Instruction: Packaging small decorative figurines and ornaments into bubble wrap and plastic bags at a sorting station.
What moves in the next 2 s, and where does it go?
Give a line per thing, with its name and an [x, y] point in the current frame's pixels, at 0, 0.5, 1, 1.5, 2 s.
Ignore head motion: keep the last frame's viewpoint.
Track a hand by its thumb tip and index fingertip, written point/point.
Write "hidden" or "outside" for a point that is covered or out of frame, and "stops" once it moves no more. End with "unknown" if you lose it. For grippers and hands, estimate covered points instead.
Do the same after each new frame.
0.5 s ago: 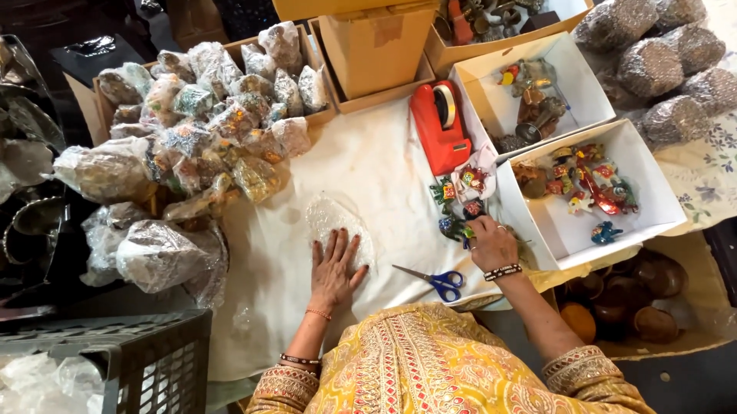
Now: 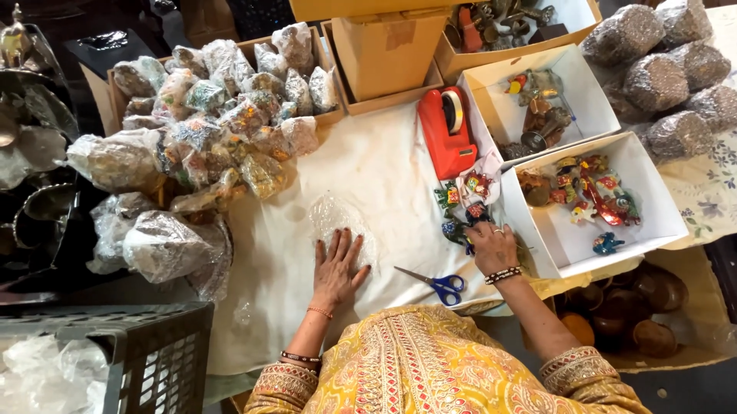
small green and blue elephant figurine: [466, 239] [448, 219] [346, 245] [359, 241] [330, 240]
left hand: [367, 267]/[358, 234] [366, 268]/[355, 236] [346, 262]/[314, 225] [348, 278]/[335, 253] [348, 279]/[318, 248]
right hand: [479, 242]/[466, 231] [453, 225]/[451, 203] [352, 250]/[341, 234] [362, 247]/[362, 233] [334, 245]/[330, 231]

